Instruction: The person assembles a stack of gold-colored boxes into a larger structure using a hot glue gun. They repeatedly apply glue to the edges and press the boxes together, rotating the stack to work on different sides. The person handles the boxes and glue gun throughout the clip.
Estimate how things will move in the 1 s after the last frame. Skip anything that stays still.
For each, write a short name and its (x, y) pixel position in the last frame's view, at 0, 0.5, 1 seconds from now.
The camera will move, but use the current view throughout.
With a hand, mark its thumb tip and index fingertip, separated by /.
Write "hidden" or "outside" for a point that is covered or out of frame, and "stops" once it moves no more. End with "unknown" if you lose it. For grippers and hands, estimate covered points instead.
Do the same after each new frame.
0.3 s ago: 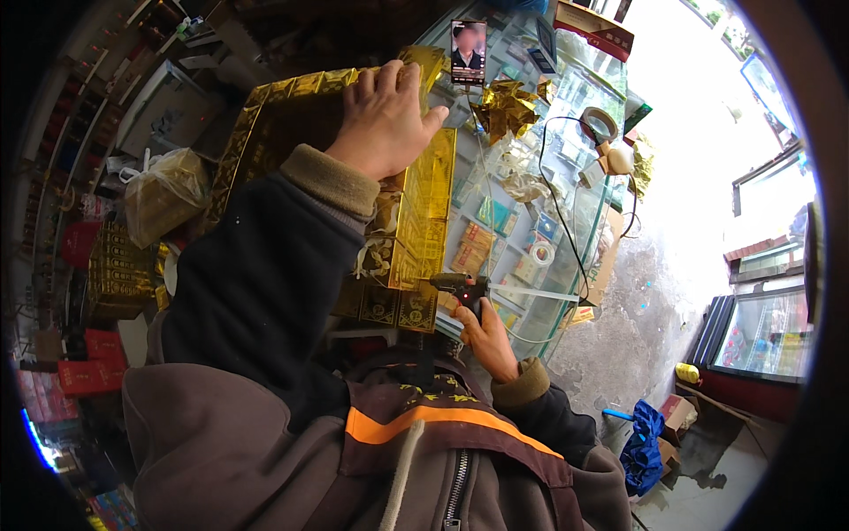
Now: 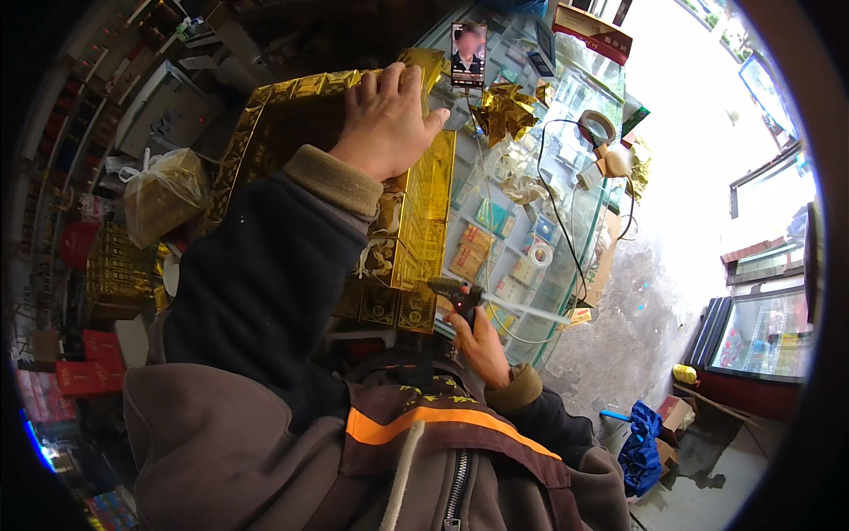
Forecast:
black hot glue gun: (460, 297) (510, 311) (490, 283)
left hand: (444, 114)/(412, 67) (359, 192)/(342, 104) (281, 256)/(258, 217)
right hand: (453, 317)/(455, 302) (496, 324)/(482, 331) (485, 301)/(464, 319)

